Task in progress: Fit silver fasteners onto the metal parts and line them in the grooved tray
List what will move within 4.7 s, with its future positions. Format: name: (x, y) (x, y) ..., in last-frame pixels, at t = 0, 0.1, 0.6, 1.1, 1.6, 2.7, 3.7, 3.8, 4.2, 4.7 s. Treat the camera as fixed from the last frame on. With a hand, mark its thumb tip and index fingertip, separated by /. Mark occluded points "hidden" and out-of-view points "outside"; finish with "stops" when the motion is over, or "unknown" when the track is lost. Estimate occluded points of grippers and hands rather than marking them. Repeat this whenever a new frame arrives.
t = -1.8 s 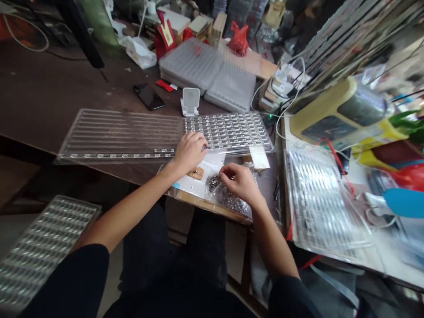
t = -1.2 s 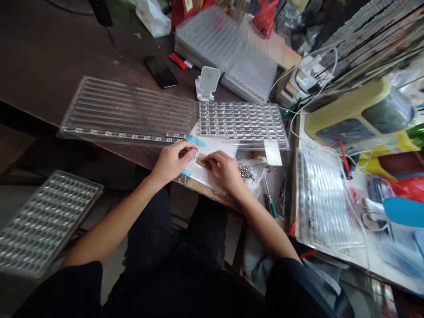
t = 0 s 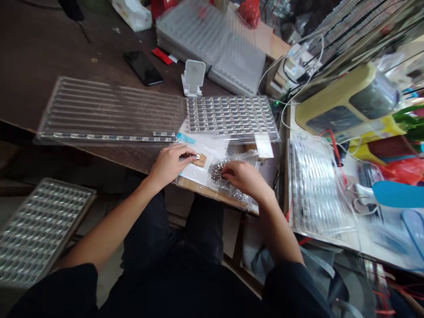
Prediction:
small dark and silver metal part: (192, 156) (192, 157) (193, 158) (185, 149) (201, 156) (174, 132) (157, 131) hidden hidden hidden
left hand: (195, 157)/(196, 156) (196, 157)/(196, 156) (195, 156)/(197, 156) (187, 148)/(190, 147) (204, 156)/(203, 157) (176, 129)/(176, 129) (167, 131)/(164, 131) unknown
right hand: (226, 174)/(222, 175) (227, 173)/(223, 175) (211, 154)/(202, 156) (198, 159)/(192, 159) (227, 163)/(220, 164) (221, 170)/(218, 168) (223, 171)/(220, 170) (224, 170)/(220, 168) (226, 169)/(221, 169) (231, 164)/(225, 165)

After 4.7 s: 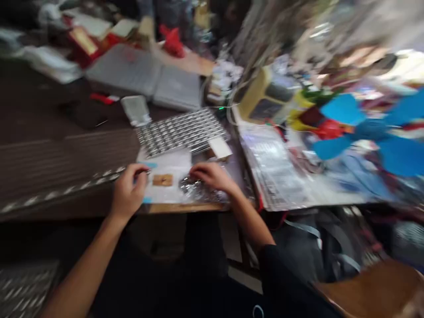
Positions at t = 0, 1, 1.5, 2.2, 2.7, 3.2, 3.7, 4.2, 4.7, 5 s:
small dark and silver metal part: (141, 173) (144, 178) (153, 178) (154, 180) (143, 177) (157, 175) (163, 177) (151, 170) (125, 160) (116, 160)
left hand: (145, 174)/(148, 170) (149, 180)/(148, 177) (153, 175)/(155, 174) (157, 180)/(158, 179) (144, 175)/(146, 174) (158, 175)/(158, 174) (166, 177)/(164, 179) (154, 170)/(149, 167) (128, 159)/(129, 159) (120, 160)/(122, 161)
right hand: (191, 174)/(187, 177) (168, 182)/(160, 183) (192, 181)/(190, 182) (179, 173)/(173, 176) (163, 178)/(157, 182) (174, 169)/(169, 172) (182, 167)/(177, 172) (182, 170)/(175, 174) stops

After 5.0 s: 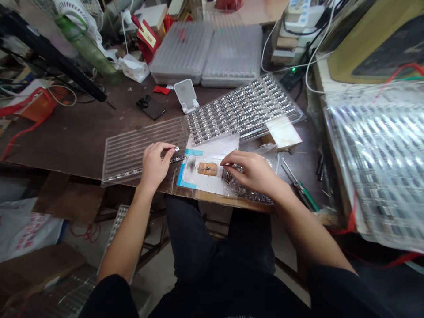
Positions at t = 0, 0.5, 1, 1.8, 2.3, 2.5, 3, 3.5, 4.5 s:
small dark and silver metal part: hidden hidden (232, 131) (191, 163) (190, 165) (192, 165) (201, 171) (203, 171) (207, 168)
left hand: (175, 149)/(176, 150) (182, 145)/(184, 147) (234, 131)/(232, 133) (194, 164)/(194, 160) (193, 165)/(194, 161) (194, 166)/(194, 163) (205, 170)/(206, 169) (205, 170)/(206, 170) (212, 167)/(209, 167)
right hand: (228, 166)/(220, 168) (236, 176)/(229, 173) (233, 181)/(232, 178) (219, 163)/(209, 168) (210, 170)/(202, 174) (210, 173)/(201, 177) (236, 182)/(234, 175) (231, 174)/(228, 175) (230, 157)/(226, 157)

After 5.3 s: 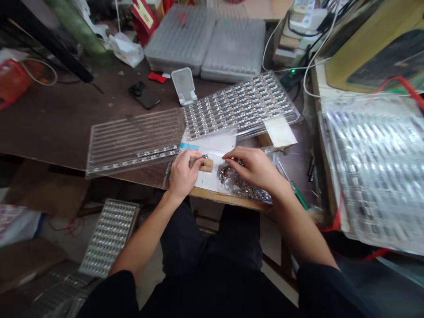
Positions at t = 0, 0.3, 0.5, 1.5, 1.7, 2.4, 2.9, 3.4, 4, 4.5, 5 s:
small dark and silver metal part: (201, 158) (174, 137) (165, 140) hidden hidden hidden hidden hidden hidden hidden hidden
small dark and silver metal part: hidden hidden hidden (241, 123) (242, 122) (186, 161) (186, 162) (194, 165) (197, 165) (198, 167) (186, 162)
left hand: (202, 158)/(201, 159) (179, 142)/(179, 134) (169, 142)/(170, 135) (241, 125)/(240, 125) (240, 122)/(240, 124) (192, 160)/(192, 156) (192, 161)/(193, 159) (200, 165)/(201, 163) (202, 165)/(201, 164) (200, 165)/(202, 166) (192, 160)/(193, 157)
right hand: (228, 159)/(221, 161) (227, 159)/(221, 161) (228, 160)/(220, 162) (228, 176)/(226, 173) (230, 174)/(227, 175) (213, 160)/(208, 164) (204, 167)/(199, 167) (230, 179)/(228, 174) (230, 171)/(228, 174) (212, 161)/(207, 163) (203, 168)/(198, 167)

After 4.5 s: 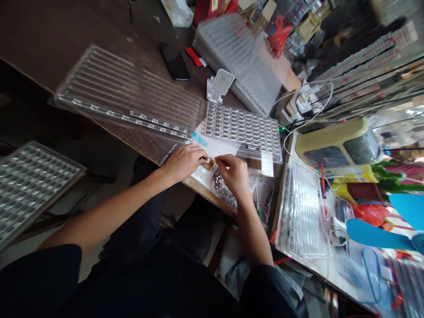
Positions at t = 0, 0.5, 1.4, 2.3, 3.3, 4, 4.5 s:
small dark and silver metal part: (205, 160) (201, 151) (213, 160) (195, 128) (194, 129) (187, 133) hidden
left hand: (206, 159)/(208, 161) (205, 151)/(207, 150) (214, 158)/(212, 161) (197, 126)/(194, 128) (208, 120)/(207, 121) (188, 126)/(187, 127) (228, 135)/(229, 135)
right hand: (219, 161)/(213, 160) (207, 162)/(201, 159) (232, 176)/(226, 174) (226, 177)/(222, 178) (229, 175)/(224, 176) stops

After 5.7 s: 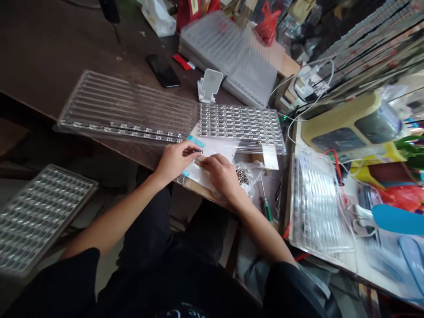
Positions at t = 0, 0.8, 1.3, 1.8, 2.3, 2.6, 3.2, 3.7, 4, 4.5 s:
small dark and silver metal part: (195, 151) (202, 160) (198, 150) (196, 152) (196, 152) (196, 153) (203, 153) (209, 160) (209, 161) (197, 141)
left hand: (203, 152)/(202, 150) (206, 163)/(206, 161) (204, 154)/(205, 152) (201, 152)/(202, 151) (200, 153)/(201, 151) (200, 153)/(202, 151) (207, 154)/(208, 152) (213, 161)/(213, 160) (213, 162)/(212, 162) (201, 140)/(201, 138)
right hand: (207, 163)/(202, 162) (228, 182)/(223, 184) (225, 179)/(223, 178) (217, 176)/(215, 176) (211, 162)/(203, 162) (206, 163)/(201, 162) (215, 170)/(209, 170) (242, 171)/(235, 172) (246, 164)/(239, 166) (243, 167)/(237, 168)

